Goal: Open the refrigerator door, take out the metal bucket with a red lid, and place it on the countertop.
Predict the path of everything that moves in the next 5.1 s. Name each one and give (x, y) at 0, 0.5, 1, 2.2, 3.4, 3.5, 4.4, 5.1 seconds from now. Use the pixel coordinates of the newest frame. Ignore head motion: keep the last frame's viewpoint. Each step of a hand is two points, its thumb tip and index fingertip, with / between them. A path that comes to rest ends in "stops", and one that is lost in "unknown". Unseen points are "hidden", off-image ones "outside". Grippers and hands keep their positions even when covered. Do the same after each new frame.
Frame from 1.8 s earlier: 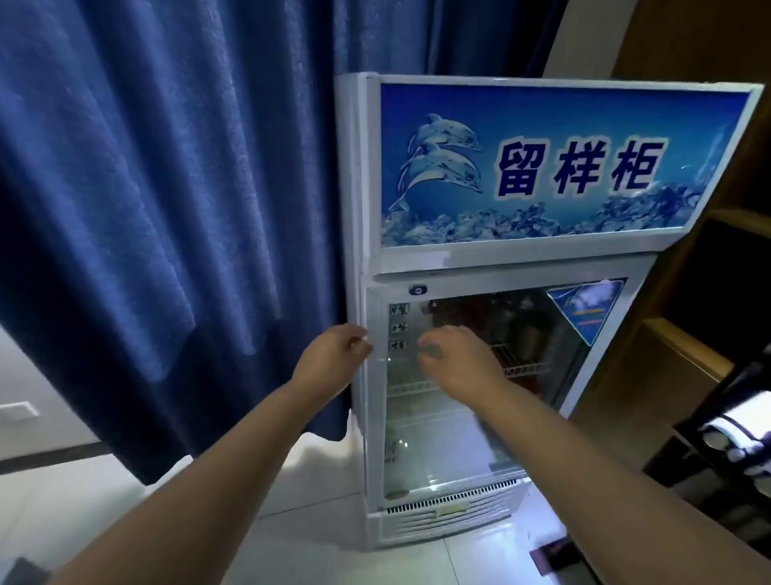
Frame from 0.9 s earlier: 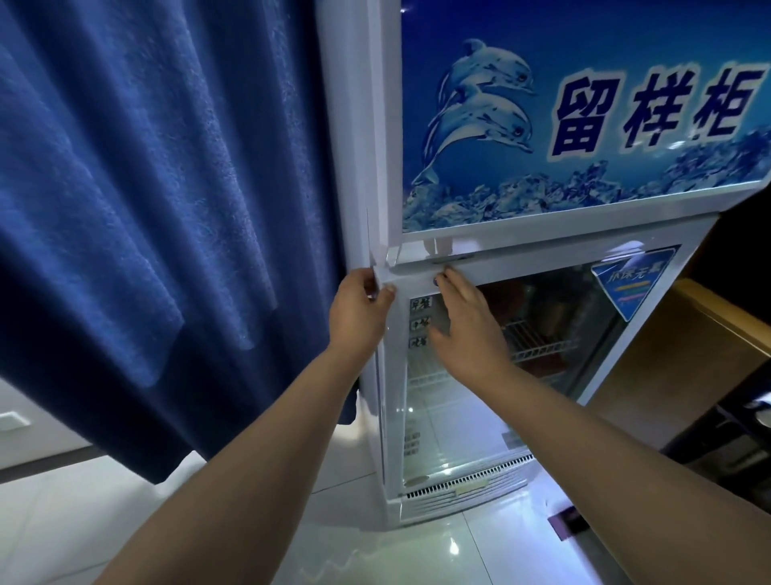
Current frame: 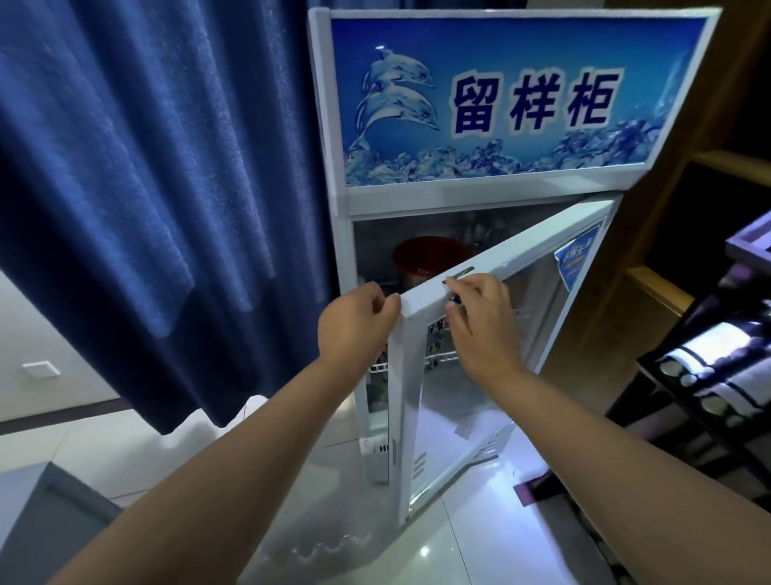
glass refrigerator door: (484, 359) (555, 416) (640, 469) (582, 309) stops
metal bucket: (418, 283) (418, 283) (418, 283) (418, 283) (429, 304) (430, 304) (459, 320) (419, 376)
red bucket lid: (431, 255) (431, 255) (431, 255) (431, 255) (430, 260) (431, 261) (461, 268) (413, 316)
left hand: (390, 295)/(380, 319) (600, 400)/(607, 387) outside (472, 302)/(477, 301) (425, 266)/(405, 266) (427, 266)/(408, 264) (456, 267)/(437, 259) (417, 333)/(396, 318)
right hand: (451, 300)/(450, 281) (622, 356)/(599, 349) outside (520, 280)/(511, 283) (451, 262)/(454, 260) (452, 262)/(454, 261) (483, 271)/(489, 267) (450, 326)/(455, 312)

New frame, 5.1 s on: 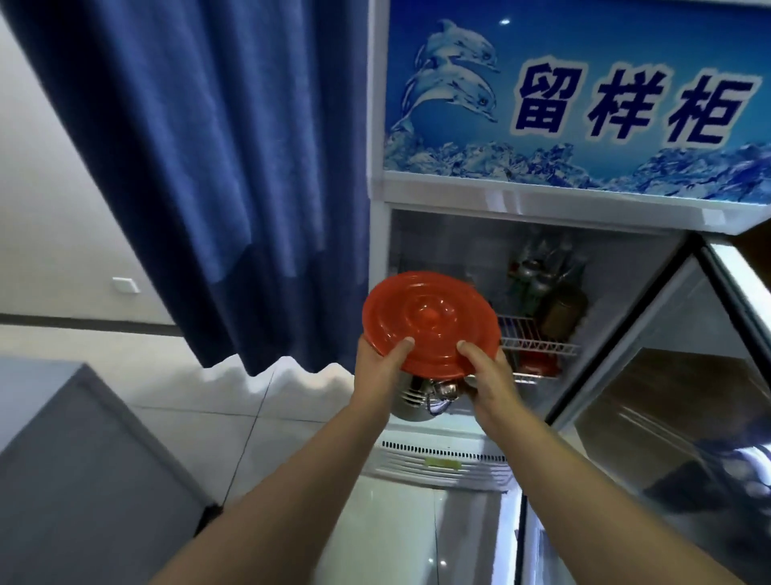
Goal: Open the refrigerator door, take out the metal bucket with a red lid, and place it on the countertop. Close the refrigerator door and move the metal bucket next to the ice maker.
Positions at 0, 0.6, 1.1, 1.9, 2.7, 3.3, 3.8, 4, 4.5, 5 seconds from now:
glass refrigerator door: (669, 434) (669, 434) (669, 434) (669, 434) (669, 434) (669, 434) (669, 434) (669, 434) (677, 546) (599, 484)
metal bucket: (423, 386) (217, 414) outside outside outside stops
red bucket lid: (431, 322) (190, 339) outside outside outside stops
left hand: (416, 341)/(399, 319) (162, 373)/(147, 347) outside outside outside (248, 316)/(249, 314) (544, 387)/(549, 390) (635, 430)/(648, 437) (716, 456)/(740, 471) (677, 453)/(677, 414)
right hand: (457, 343)/(468, 329) (228, 354)/(242, 339) outside outside outside (309, 335)/(291, 333) (627, 408)/(614, 398) outside outside (691, 402)/(695, 397)

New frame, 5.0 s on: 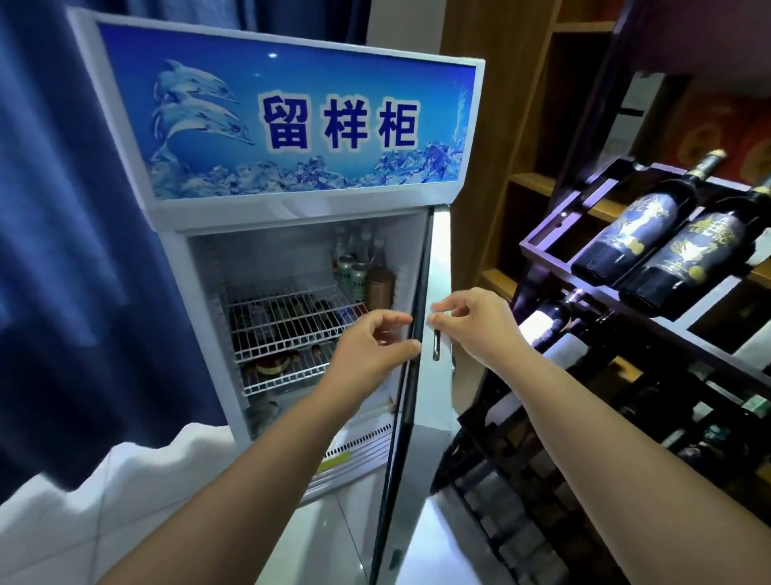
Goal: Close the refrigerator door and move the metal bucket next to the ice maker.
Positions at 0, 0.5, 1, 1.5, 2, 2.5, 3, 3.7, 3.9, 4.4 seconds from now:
glass refrigerator door: (419, 398) (317, 351) (275, 318) (264, 302) (259, 298) (274, 298) (274, 298) (274, 298) hidden hidden
left hand: (421, 344)/(416, 320) (274, 335)/(279, 294) (176, 273)/(170, 254) (167, 241)/(154, 241) (170, 240)/(155, 231) (152, 253)/(148, 257) (46, 328)/(49, 330) outside outside unknown
right hand: (426, 311)/(430, 308) (308, 272)/(323, 276) (258, 255)/(267, 235) (245, 257)/(260, 239) (241, 260)/(241, 247) (200, 263)/(192, 260) (95, 308)/(76, 308) outside outside outside

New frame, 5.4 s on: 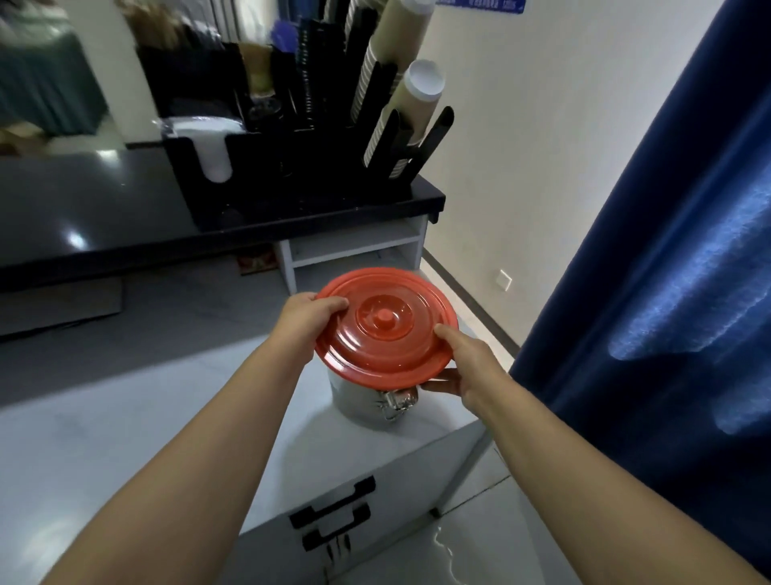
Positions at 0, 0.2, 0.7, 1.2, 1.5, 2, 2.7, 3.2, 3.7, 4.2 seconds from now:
metal bucket: (375, 393) (330, 414) (145, 543) outside hidden hidden hidden hidden hidden hidden
red bucket lid: (384, 326) (330, 339) (91, 460) outside hidden hidden hidden hidden hidden hidden
left hand: (348, 302)/(343, 305) (285, 322)/(282, 326) outside unknown
right hand: (434, 330)/(427, 340) (382, 337)/(379, 349) (160, 429)/(163, 440) outside unknown

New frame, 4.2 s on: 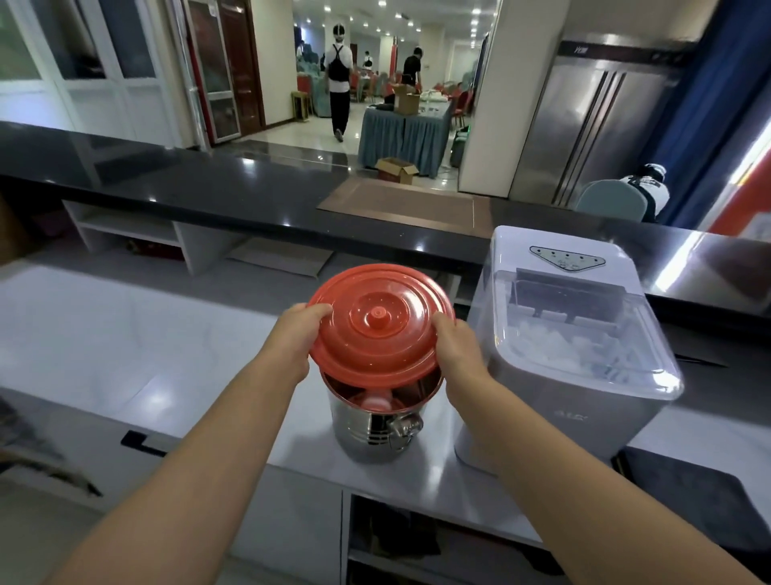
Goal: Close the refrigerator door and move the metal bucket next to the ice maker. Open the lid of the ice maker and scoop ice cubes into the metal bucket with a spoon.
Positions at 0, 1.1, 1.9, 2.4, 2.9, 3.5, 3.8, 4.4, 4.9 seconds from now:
red bucket lid: (379, 323) (250, 278) (250, 368) (264, 367) stops
clear ice maker lid: (581, 335) (581, 335) (581, 335) (581, 335) (581, 335) (581, 335) (581, 335) (572, 330) (605, 300)
left hand: (330, 306)/(334, 309) (212, 254)/(216, 239) (258, 410)/(264, 391) (280, 408)/(282, 394) (326, 294)/(337, 292) (476, 332)/(479, 299) (529, 370)/(523, 290) (538, 372)/(561, 290) (566, 312)/(565, 255)
right hand: (432, 312)/(418, 328) (336, 267)/(335, 259) (346, 276)/(338, 269) (370, 280)/(359, 273) (398, 288)/(383, 283) (519, 283)/(503, 274) (626, 310)/(613, 295) (676, 349)/(679, 339) (748, 312)/(708, 310)

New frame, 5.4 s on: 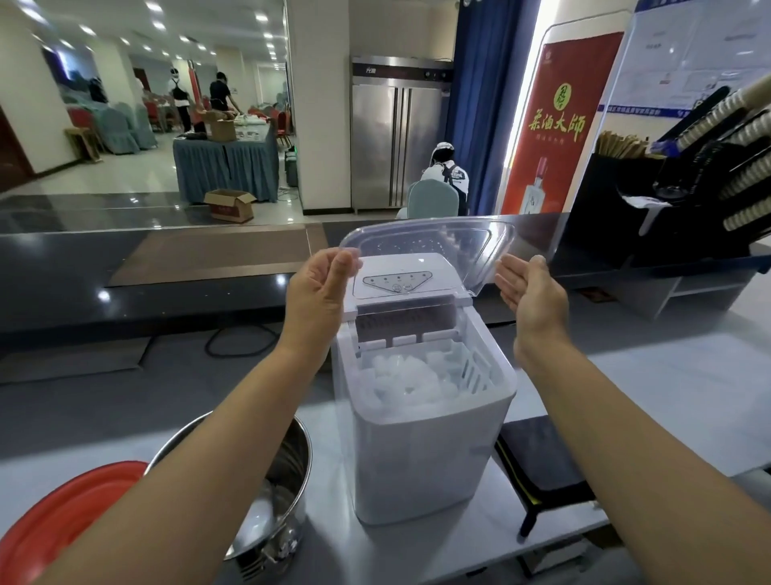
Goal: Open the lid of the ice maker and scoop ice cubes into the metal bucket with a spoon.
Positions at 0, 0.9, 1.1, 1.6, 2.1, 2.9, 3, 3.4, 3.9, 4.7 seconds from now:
clear ice maker lid: (428, 251) (403, 240) stops
white plastic ice scoop: (254, 521) (254, 521) (254, 521) (254, 521) (254, 521) (247, 515) (240, 512) (250, 478) (289, 411) (420, 324)
left hand: (352, 253)/(363, 257) (332, 278)/(342, 273) (331, 280)/(335, 271) (269, 294)/(281, 287) (200, 372)/(203, 367) (210, 410)/(210, 409) (214, 413)/(211, 411) (220, 414)/(207, 412) (238, 406)/(226, 405) (264, 398)/(259, 397)
right hand: (536, 260)/(502, 258) (500, 255)/(484, 244) (493, 265)/(483, 254) (378, 289)/(361, 284) (220, 390)/(203, 397) (230, 556)/(239, 555) (225, 543)/(238, 549) (234, 459)/(220, 472) (287, 376)/(271, 385) (445, 304)/(430, 304)

